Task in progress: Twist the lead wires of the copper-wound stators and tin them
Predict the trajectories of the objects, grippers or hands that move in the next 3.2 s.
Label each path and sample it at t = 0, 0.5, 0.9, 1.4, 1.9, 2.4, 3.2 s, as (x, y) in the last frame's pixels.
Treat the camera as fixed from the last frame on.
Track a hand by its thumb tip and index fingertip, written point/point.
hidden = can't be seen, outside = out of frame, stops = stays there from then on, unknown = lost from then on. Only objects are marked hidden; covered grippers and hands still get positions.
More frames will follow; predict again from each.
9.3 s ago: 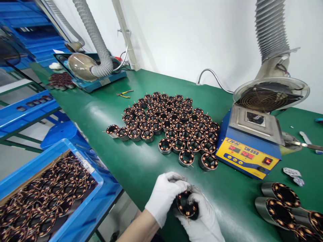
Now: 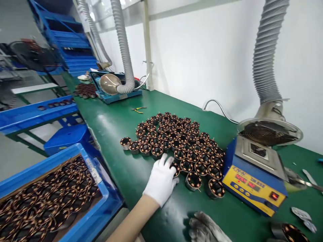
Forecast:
copper-wound stator: (174, 169) (201, 227) (204, 227) (203, 228) (201, 229) (196, 225) (192, 226)
left hand: (176, 181)/(175, 175) outside/(197, 206) (186, 198)/(190, 202) (186, 195)/(189, 201) (183, 196)/(185, 197) (177, 192)/(179, 189) (187, 206)/(190, 210)

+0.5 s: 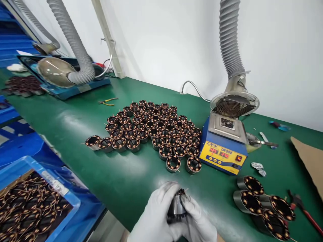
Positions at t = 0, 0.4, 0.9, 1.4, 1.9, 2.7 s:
copper-wound stator: (177, 206) (179, 206) (178, 206) (177, 207) (174, 204) (170, 206)
left hand: (174, 220)/(176, 186) (164, 183)/(168, 185) (163, 180)/(168, 184) (161, 181)/(165, 181) (155, 180)/(158, 176) (166, 190)/(169, 192)
right hand: (181, 198)/(171, 192) (183, 201)/(171, 195) (184, 197)/(168, 198) (184, 196)/(167, 204) (166, 217)/(174, 192) (163, 211)/(171, 199)

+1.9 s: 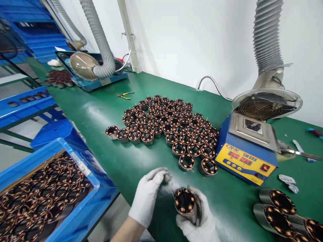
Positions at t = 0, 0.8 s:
left hand: (168, 176)/(170, 172) (178, 187)/(181, 190)
right hand: (177, 214)/(185, 191) (173, 208)/(183, 198)

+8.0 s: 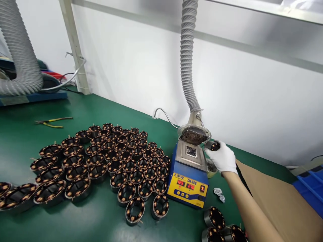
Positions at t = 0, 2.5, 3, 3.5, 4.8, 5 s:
copper-wound stator: (78, 190) (78, 190) (78, 190) outside outside outside

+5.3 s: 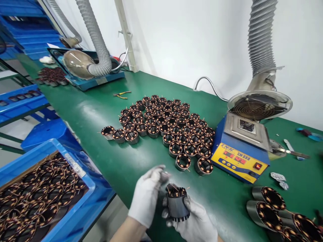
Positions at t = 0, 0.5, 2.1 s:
left hand: (164, 171)/(166, 168) (178, 188)/(179, 186) (177, 190)/(171, 172)
right hand: (185, 199)/(171, 191) (188, 195)/(171, 197) (167, 206)/(176, 190)

